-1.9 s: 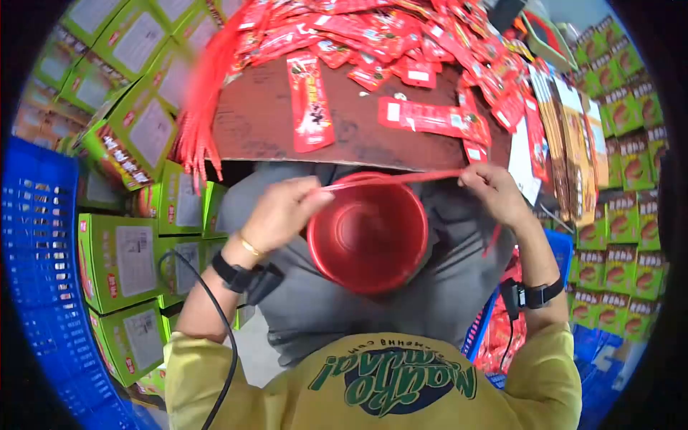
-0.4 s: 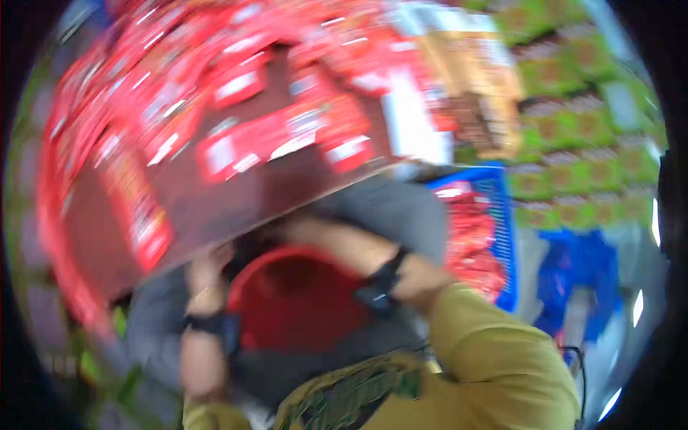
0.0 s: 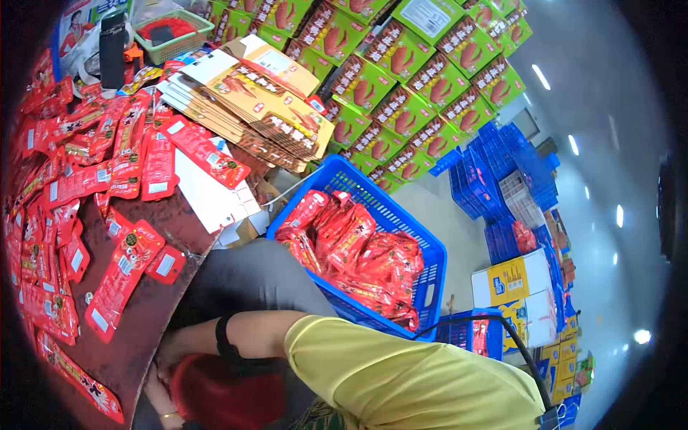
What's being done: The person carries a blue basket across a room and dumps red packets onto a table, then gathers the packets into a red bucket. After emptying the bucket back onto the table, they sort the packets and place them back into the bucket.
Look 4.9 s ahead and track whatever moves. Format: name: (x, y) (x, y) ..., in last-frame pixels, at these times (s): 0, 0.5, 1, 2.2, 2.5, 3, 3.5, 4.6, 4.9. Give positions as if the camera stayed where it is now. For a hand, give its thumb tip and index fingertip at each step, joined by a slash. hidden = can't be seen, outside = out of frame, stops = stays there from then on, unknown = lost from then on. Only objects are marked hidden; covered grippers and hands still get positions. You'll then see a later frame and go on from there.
red plastic bucket: (226, 392) (226, 392) (226, 392) (206, 388) (219, 383) (216, 378) (215, 390) stops
red mesh bag: (188, 376) (186, 379) (205, 373) (204, 386) (209, 374) (215, 370) (216, 391) stops
red snack packet: (123, 279) (123, 279) (123, 279) (123, 279) (123, 279) (123, 279) (123, 279) (129, 294) (184, 369)
left hand: (150, 366)/(154, 365) (147, 362)/(153, 366) (144, 387)/(150, 383) outside outside (206, 413)/(199, 400) outside/(188, 429) (70, 370)/(66, 360) (245, 406)/(232, 402)
right hand: (165, 374)/(156, 368) (163, 375)/(150, 365) (188, 320)/(190, 319) (255, 354)/(254, 350) (277, 372)/(266, 370) (244, 354)/(235, 349) (233, 330)/(236, 324) (137, 321)/(127, 281) (223, 382)/(210, 367)

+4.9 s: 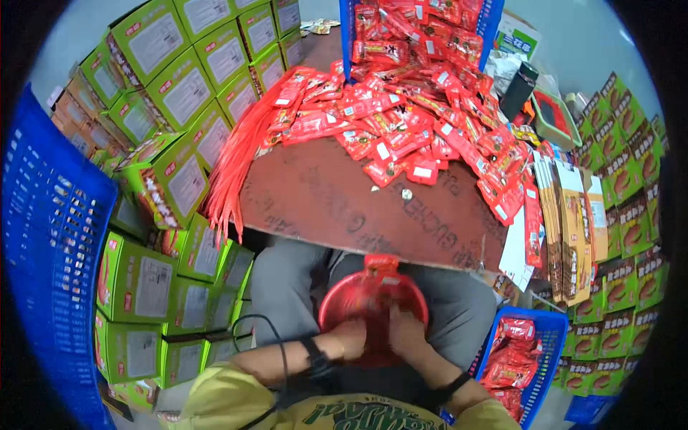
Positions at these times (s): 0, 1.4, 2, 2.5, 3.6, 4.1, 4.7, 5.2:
handful of red snack packets: hidden (336, 242) (359, 297) stops
handful of red snack packets: hidden hidden hidden hidden hidden (392, 172) (390, 194) (382, 191)
handful of red snack packets: hidden hidden hidden hidden hidden (460, 181) (447, 226) (430, 219)
left hand: (371, 340)/(366, 329) (344, 282)/(343, 268) (407, 248)/(421, 199) (326, 140)/(325, 128) (418, 201)/(407, 170) (370, 209)/(369, 196) (405, 198)/(396, 191) (390, 207)/(378, 191)
right hand: (389, 319)/(398, 306) (422, 256)/(434, 259) (445, 203)/(459, 193) (439, 132)/(443, 117) (388, 311)/(401, 281) (443, 208)/(452, 188) (449, 254)/(455, 234) (424, 232)/(455, 209)

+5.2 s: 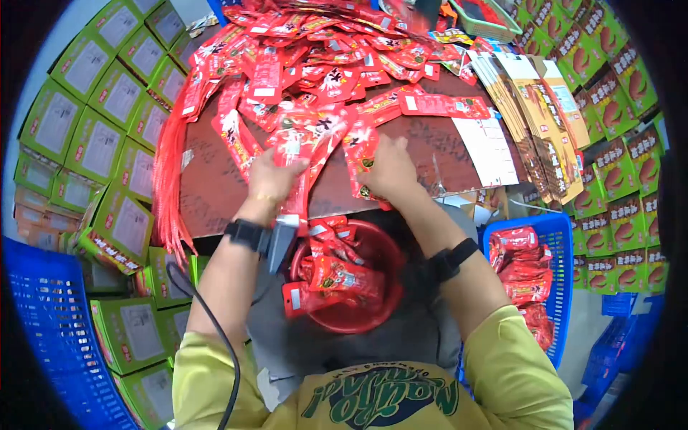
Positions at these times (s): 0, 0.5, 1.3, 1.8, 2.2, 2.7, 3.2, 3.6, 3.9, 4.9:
red mesh bag: (348, 276) (348, 276) (343, 279) (348, 277) (341, 279) (341, 293) (387, 289) (457, 349) (588, 301) (512, 269)
handful of red snack packets: (301, 150) (326, 245) (330, 254) (330, 254) (330, 254) hidden hidden hidden hidden hidden
handful of red snack packets: (363, 159) (347, 148) hidden hidden hidden hidden hidden hidden hidden hidden
left hand: (308, 165)/(293, 152) (347, 275)/(334, 271) (311, 278)/(307, 264) (291, 259)/(292, 264) (285, 258)/(281, 262) (295, 294)/(286, 305) (329, 302)/(330, 277) (446, 398)/(445, 397) (457, 318)/(456, 314) (179, 209)/(168, 214)
right hand: (360, 175)/(388, 138) (347, 163)/(349, 147) (372, 276)/(375, 272) (394, 242)/(380, 248) (368, 272)/(369, 266) (400, 262)/(398, 265) (336, 306)/(336, 293) (407, 299)/(412, 279) (619, 351)/(603, 352) (513, 250)/(518, 241)

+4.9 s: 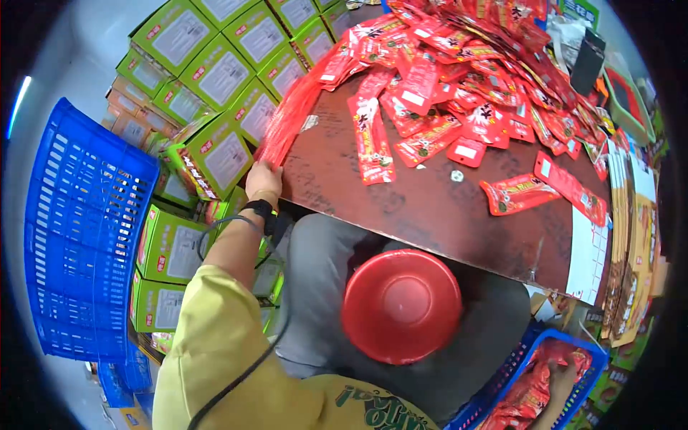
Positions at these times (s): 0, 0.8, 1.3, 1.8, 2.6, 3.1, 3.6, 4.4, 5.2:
red plastic bucket: (402, 306) (402, 306) (402, 306) (402, 306) (402, 306) (402, 306) (402, 306) (395, 328) (396, 331)
red mesh bag: (537, 382) (505, 417) (505, 417) hidden hidden hidden hidden hidden hidden
red mesh bag: hidden hidden (273, 144) (429, 277) (420, 277) (412, 283) (416, 293) (397, 328) (398, 332)
left hand: (283, 166)/(270, 166) (274, 150)/(270, 148) (314, 183)/(310, 184) (361, 264)/(347, 269) (414, 262)/(416, 263) (414, 257)/(425, 249) (373, 217)/(377, 216) (354, 307)/(344, 307) (351, 291)/(350, 292)
right hand: (550, 363)/(559, 357) (320, 269)/(319, 262) (390, 233)/(379, 237) (497, 297)/(498, 313) (428, 258)/(436, 249) (410, 265)/(415, 256) (476, 264)/(471, 263) (437, 372)/(437, 364) (420, 398)/(422, 389)

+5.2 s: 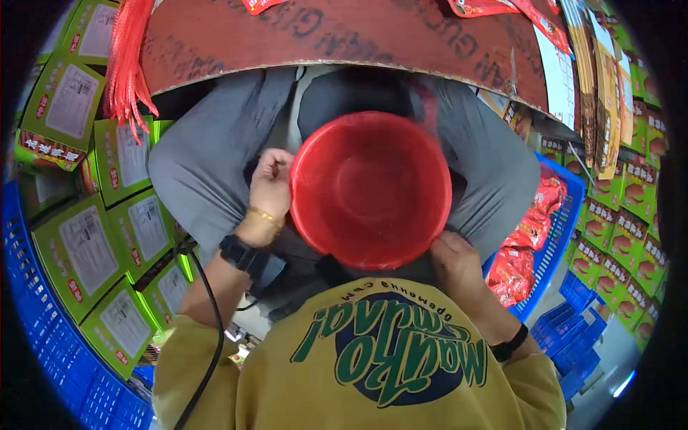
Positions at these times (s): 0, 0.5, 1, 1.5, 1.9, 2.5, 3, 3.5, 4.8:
red plastic bucket: (370, 190) (350, 140) (358, 160) (360, 164) (364, 160) stops
red mesh bag: (370, 190) (350, 140) (361, 152) (360, 165) (364, 160) stops
red snack packet: (263, 4) (263, 4) (263, 4) (263, 4) (263, 4) (263, 4) (263, 4) (247, 35) hidden
red snack packet: (482, 6) (482, 6) (482, 6) (482, 6) (482, 6) outside (379, 43) hidden hidden
red snack packet: (541, 19) (541, 19) (541, 19) (541, 19) (541, 19) (415, 0) (424, 114) hidden hidden
handful of red snack packets: hidden hidden hidden hidden hidden outside (302, 89) (311, 109) hidden
left hand: (287, 164)/(287, 166) (261, 117)/(263, 108) (280, 145)/(297, 143) (317, 131)/(322, 122) outside (291, 25)/outside (332, 156)/(325, 154) (276, 10)/outside outside
right hand: (433, 261)/(431, 250) (397, 209)/(399, 201) (427, 210)/(421, 206) (435, 176)/(432, 167) (490, 34)/outside outside (418, 119)/(421, 102) outside (410, 34)/(426, 23)

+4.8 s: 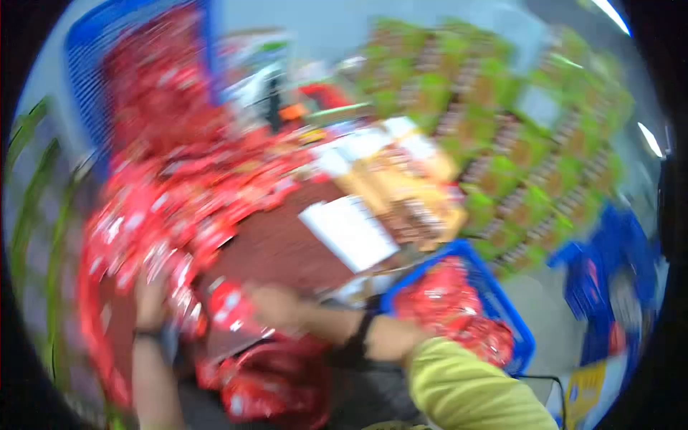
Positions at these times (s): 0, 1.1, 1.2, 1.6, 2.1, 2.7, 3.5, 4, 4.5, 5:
handful of red snack packets: hidden hidden hidden (252, 268) (258, 252) (283, 191) hidden hidden hidden hidden
handful of red snack packets: hidden hidden hidden hidden (156, 305) (124, 312) hidden hidden hidden hidden
handful of red snack packets: hidden hidden hidden hidden hidden hidden (155, 290) (144, 285) (199, 345) (249, 385)
handful of red snack packets: hidden hidden hidden hidden hidden hidden (282, 272) (270, 259) (324, 313) hidden
left hand: (169, 274)/(168, 266) (168, 214)/(150, 191) (173, 229)/(155, 206) (200, 325)/(174, 302) (171, 328)/(160, 328) (142, 343)/(137, 340) (173, 302)/(145, 309) (184, 305)/(180, 301) (244, 372)/(224, 368) (280, 402)/(273, 404)
right hand: (248, 315)/(253, 298) (204, 183)/(199, 158) (210, 198)/(206, 179) (250, 282)/(248, 252) (264, 253)/(256, 221) (282, 212)/(280, 190) (322, 306)/(297, 285) (263, 275)/(253, 253) (303, 346)/(309, 323) (308, 394)/(309, 391)

